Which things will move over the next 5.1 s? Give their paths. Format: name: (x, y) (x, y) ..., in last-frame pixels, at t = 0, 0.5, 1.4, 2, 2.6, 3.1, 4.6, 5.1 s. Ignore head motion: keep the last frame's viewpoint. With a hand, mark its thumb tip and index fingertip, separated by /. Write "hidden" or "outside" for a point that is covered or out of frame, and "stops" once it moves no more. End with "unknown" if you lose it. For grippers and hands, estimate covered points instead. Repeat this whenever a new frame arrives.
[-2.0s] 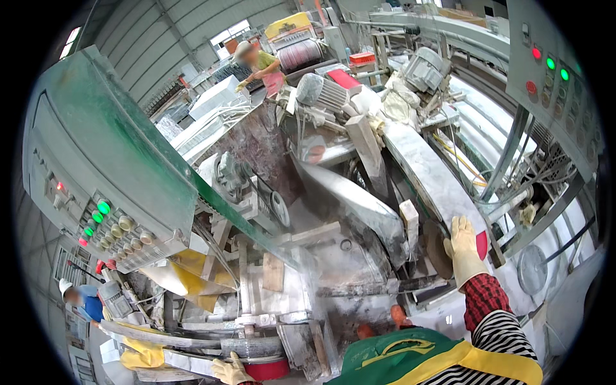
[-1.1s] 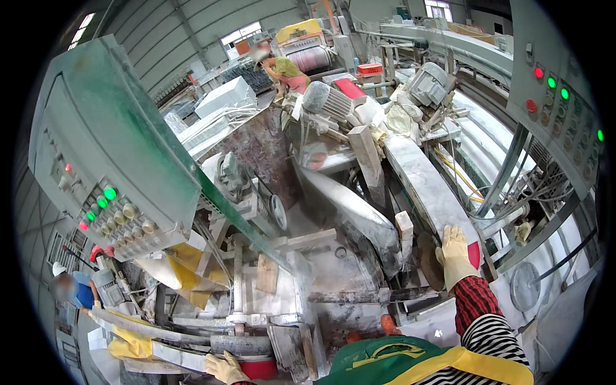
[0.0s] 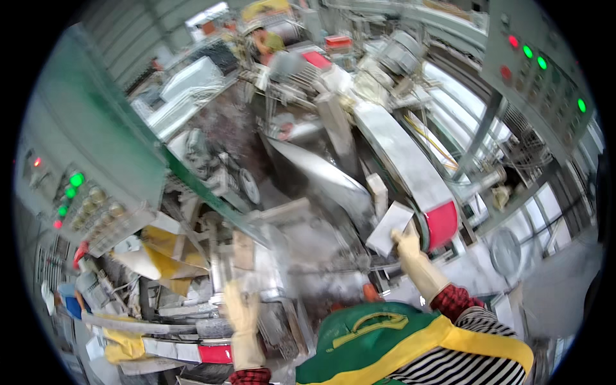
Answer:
white marble tile: (390, 229) (440, 214) (439, 211) (434, 199) (432, 198) (432, 194) (430, 190) (430, 188)
left hand: (252, 297)/(237, 285) (216, 336)/(201, 339) (221, 337)/(204, 338) (198, 341)/(184, 346) (209, 340)/(191, 347) (212, 339)/(194, 347) (221, 340)/(200, 346) (224, 345)/(204, 343)
right hand: (391, 233)/(399, 216) (440, 219)/(449, 211) (440, 219)/(456, 207) (423, 219)/(431, 196) (425, 217)/(432, 194) (426, 214)/(431, 193) (424, 210)/(428, 189) (425, 206)/(428, 189)

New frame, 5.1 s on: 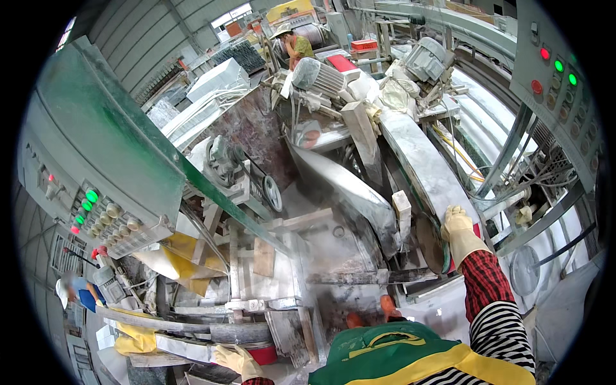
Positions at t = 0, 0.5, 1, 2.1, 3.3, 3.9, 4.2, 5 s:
white marble tile: (455, 207) (458, 219) (458, 219) hidden hidden hidden hidden hidden
white marble tile: (226, 355) (245, 321) (369, 253) (466, 231) (460, 223) (458, 219) (458, 218) (460, 210)
left hand: (236, 348)/(217, 345) (259, 321)/(238, 308) (303, 306)/(286, 284) (220, 341)/(199, 340) (218, 343)/(201, 351) (221, 343)/(203, 351) (223, 343)/(204, 350) (233, 343)/(211, 350)
right hand: (448, 225)/(452, 206) (393, 231)/(397, 212) (372, 256)/(377, 236) (462, 236)/(476, 231) (448, 242)/(456, 218) (449, 240)/(455, 215) (449, 239)/(455, 214) (455, 212)/(456, 209)

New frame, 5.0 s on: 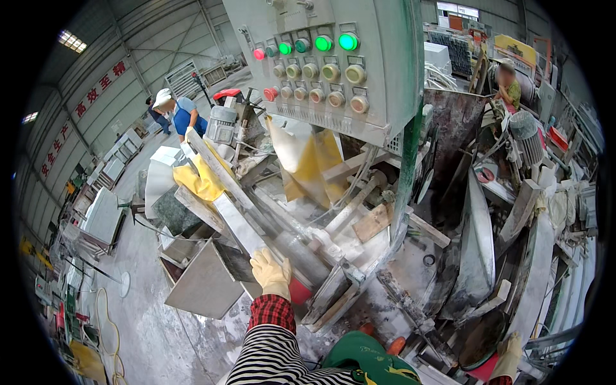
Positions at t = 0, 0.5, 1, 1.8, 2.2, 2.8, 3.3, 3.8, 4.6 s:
white marble tile: hidden hidden hidden (274, 268) (274, 271) (279, 273) (393, 277) (472, 318) (503, 351)
left hand: (286, 262)/(264, 250) (288, 266)/(266, 253) (291, 269)/(269, 255) (297, 276)/(276, 259) (299, 279)/(278, 261) (297, 290)/(281, 264) (390, 298)/(395, 270) (335, 265)/(333, 244) (275, 258)/(259, 242)
right hand: (510, 336)/(512, 335) (505, 341)/(515, 332) (506, 338)/(515, 332) (508, 337)/(516, 330) (509, 336)/(517, 326) (504, 333)/(512, 327) (421, 290)/(427, 277) (474, 320)/(486, 315) (502, 350)/(509, 362)

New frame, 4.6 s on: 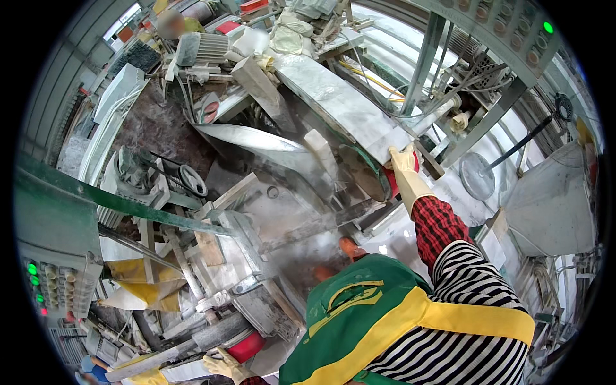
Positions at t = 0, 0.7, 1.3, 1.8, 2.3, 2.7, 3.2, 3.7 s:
white marble tile: (393, 147) (386, 146) (383, 143) (383, 140) stops
left hand: (220, 350)/(204, 358) (218, 353)/(203, 359) (217, 352)/(205, 364) (220, 350)/(207, 359) (223, 349)/(209, 359) (226, 347)/(211, 359) (229, 344)/(212, 356) (231, 343)/(215, 355)
right hand: (390, 149)/(410, 141) (376, 162)/(378, 136) (376, 166)/(376, 137) (377, 159)/(373, 137) (375, 159)/(370, 135) (375, 156)/(369, 134) (374, 153)/(368, 133) (373, 151)/(366, 131)

